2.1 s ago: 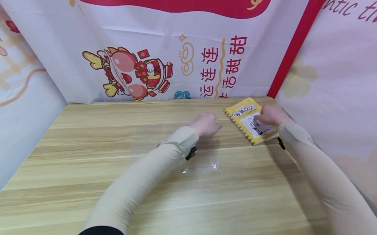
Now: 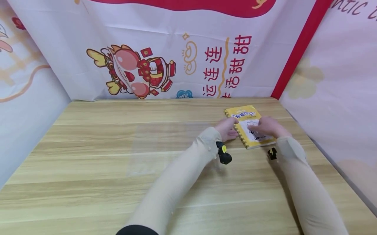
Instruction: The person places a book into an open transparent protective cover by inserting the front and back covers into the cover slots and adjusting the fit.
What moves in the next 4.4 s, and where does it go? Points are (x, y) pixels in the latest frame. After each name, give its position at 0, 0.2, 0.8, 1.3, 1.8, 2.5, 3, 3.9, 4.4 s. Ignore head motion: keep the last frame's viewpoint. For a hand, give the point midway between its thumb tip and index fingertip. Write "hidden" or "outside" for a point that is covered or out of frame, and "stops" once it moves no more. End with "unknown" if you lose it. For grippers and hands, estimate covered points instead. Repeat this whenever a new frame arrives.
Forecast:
right hand: (250, 130) (249, 129) (250, 124) (252, 120) unknown

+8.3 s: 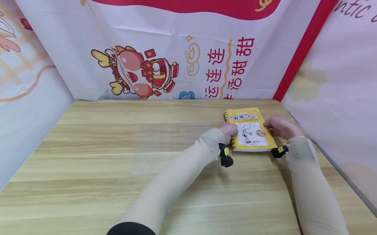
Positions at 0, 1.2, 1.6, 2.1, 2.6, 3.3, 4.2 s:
yellow paperback book: (249, 129) (244, 124) (242, 123) (240, 122) (235, 123) (230, 125) (221, 128)
left hand: (233, 130) (224, 126) (224, 119) (222, 116) (217, 118) (213, 120) (204, 123)
right hand: (259, 125) (252, 120) (250, 119) (247, 118) (243, 120) (238, 122) (230, 126)

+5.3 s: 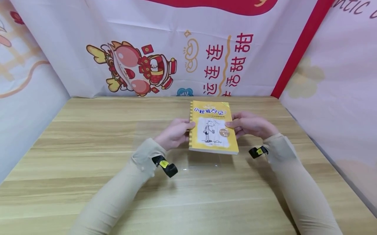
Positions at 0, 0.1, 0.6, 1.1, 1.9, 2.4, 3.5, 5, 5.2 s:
yellow paperback book: (212, 127) (211, 127) (203, 128) (199, 132) (197, 137) (197, 139) (194, 144) stops
transparent plastic book cover: (174, 146) (174, 146) (174, 146) (174, 146) (174, 146) (174, 146) (174, 146) (167, 152) (167, 152)
left hand: (195, 122) (193, 122) (186, 124) (181, 130) (180, 137) (180, 139) (178, 145) (173, 146) (174, 145)
right hand: (222, 125) (220, 124) (213, 124) (209, 128) (207, 133) (207, 137) (205, 140) stops

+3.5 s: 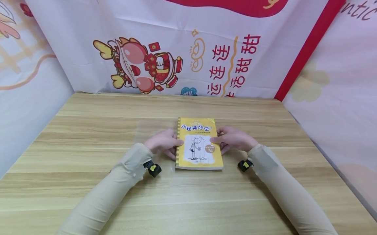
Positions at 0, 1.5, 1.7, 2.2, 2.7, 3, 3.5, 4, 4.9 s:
transparent plastic book cover: (174, 146) (171, 150) (171, 151) (171, 150) (171, 150) (170, 150) stops
left hand: (182, 144) (177, 144) (177, 143) (177, 140) (177, 138) (177, 138) (164, 134) (153, 142) (151, 143)
right hand: (209, 139) (209, 140) (209, 140) (210, 139) (209, 139) (208, 142) (208, 130) (204, 127) (188, 126)

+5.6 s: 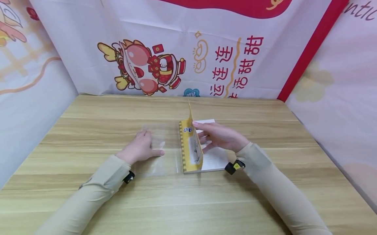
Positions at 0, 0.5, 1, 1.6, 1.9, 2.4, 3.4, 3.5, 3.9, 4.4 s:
transparent plastic book cover: (171, 150) (170, 149) (170, 149) (169, 149) (168, 149) (167, 149) (165, 148) (165, 148) stops
left hand: (155, 147) (154, 148) (153, 142) (153, 142) (153, 142) (153, 142) (150, 139) stops
right hand: (189, 127) (187, 128) (183, 127) (180, 127) (178, 129) (176, 133) (172, 132) (171, 132) (170, 134) (170, 136)

